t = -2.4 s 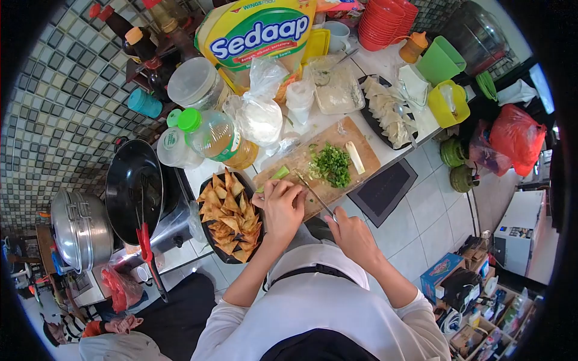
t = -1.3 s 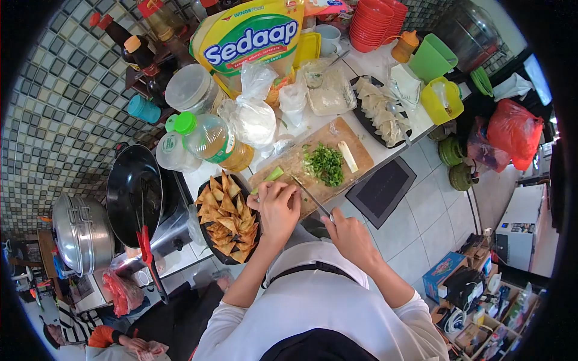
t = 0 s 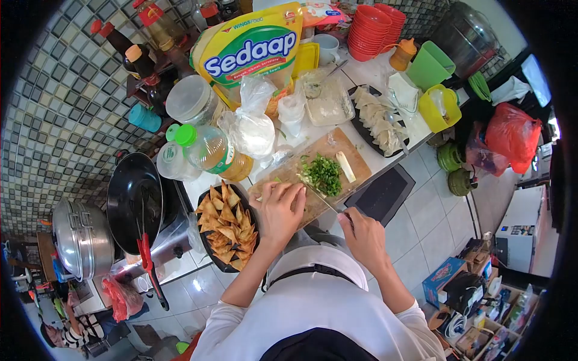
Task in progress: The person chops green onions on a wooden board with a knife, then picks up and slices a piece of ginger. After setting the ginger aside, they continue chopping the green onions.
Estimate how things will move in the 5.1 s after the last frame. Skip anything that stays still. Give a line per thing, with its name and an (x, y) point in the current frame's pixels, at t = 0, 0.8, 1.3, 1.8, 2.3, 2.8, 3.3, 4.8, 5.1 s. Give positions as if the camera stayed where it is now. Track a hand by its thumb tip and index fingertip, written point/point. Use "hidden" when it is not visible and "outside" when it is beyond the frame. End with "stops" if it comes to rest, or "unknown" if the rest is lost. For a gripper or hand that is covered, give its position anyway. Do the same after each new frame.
kitchen knife: (329, 205) (350, 208) (321, 218) (318, 207) (320, 212) (322, 218) (320, 219) (316, 207) (319, 205)
light green onion stalk: (269, 185) (261, 197) (267, 190) (288, 202) (292, 201) (297, 199) hidden hidden hidden
left hand: (303, 193)/(300, 189) (310, 178)/(305, 170) (270, 195)/(263, 186) (287, 209)/(282, 202) (298, 202)/(294, 194) (299, 203)/(294, 199) stops
right hand: (338, 218)/(349, 221) (362, 228)/(369, 220) (334, 226)/(336, 228) (333, 222)/(336, 225) (328, 227)/(333, 227) (327, 228)/(330, 227) (326, 230)/(330, 229) (327, 223)/(336, 229) (327, 221)/(338, 223)

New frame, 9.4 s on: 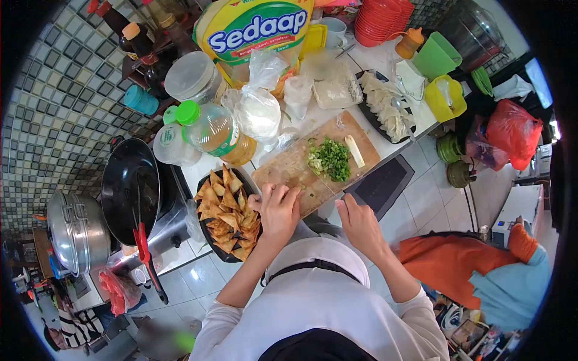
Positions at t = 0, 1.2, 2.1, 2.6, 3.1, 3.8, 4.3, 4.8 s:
kitchen knife: (331, 190) (321, 195) (316, 190) (311, 186) (316, 192) (326, 194) (314, 192) (320, 199)
right hand: (340, 203)/(348, 208) (331, 210)/(341, 213) (326, 204)/(333, 210) (322, 201)/(329, 208) (323, 206)/(333, 212) (333, 208)/(344, 211) (327, 207)/(333, 215) (329, 213)/(341, 215)

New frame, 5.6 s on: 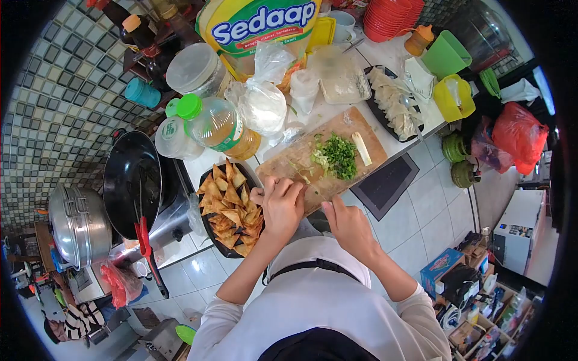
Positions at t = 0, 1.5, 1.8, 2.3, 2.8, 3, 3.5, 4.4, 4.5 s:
kitchen knife: (316, 194) (318, 192) (312, 187) (327, 186) (318, 189) (316, 189) (322, 194) (309, 187) (310, 188)

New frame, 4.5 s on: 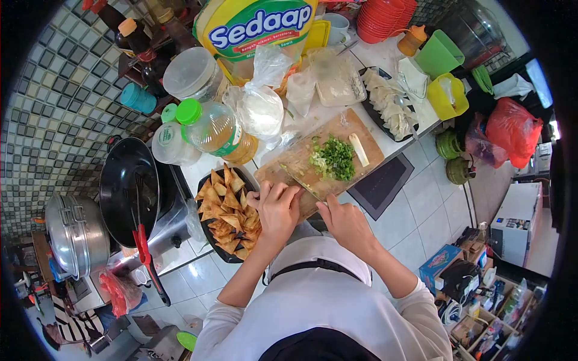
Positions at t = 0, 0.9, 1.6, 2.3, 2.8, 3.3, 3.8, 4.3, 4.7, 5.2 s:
kitchen knife: (309, 190) (312, 195) (311, 191) (311, 196) (309, 193) (312, 194) (320, 195) (319, 197) (328, 194) (329, 192)
left hand: (298, 193)/(298, 193) (295, 191)/(293, 192) (294, 192)/(295, 191) (294, 192)/(293, 194) (295, 192)/(294, 192) (293, 193)/(293, 194) (288, 193)/(290, 191) (287, 196)/(289, 195) (292, 192)/(286, 187) (302, 193)/(296, 190)
right hand: (321, 206)/(333, 209) (323, 209)/(333, 211) (322, 205)/(333, 206) (321, 209)/(332, 212) (321, 209)/(333, 209) (324, 210)/(336, 211) (332, 210)/(345, 208) (331, 211)/(342, 211) (338, 207)/(347, 211) (342, 206)/(349, 213)

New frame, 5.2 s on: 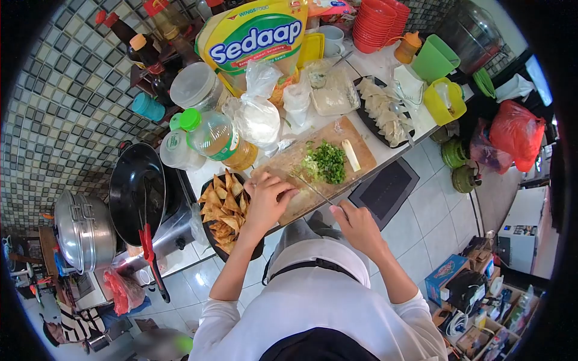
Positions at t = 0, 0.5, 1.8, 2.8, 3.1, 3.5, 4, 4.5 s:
kitchen knife: (322, 196) (318, 199) (315, 199) (316, 201) (317, 195) (307, 195) (312, 194) (307, 197)
right hand: (333, 209)/(341, 216) (328, 210)/(336, 218) (325, 211)/(338, 213) (324, 214)/(337, 216) (324, 205)/(338, 207) (315, 205)/(326, 210) (322, 206)/(335, 207) (316, 207)/(328, 211)

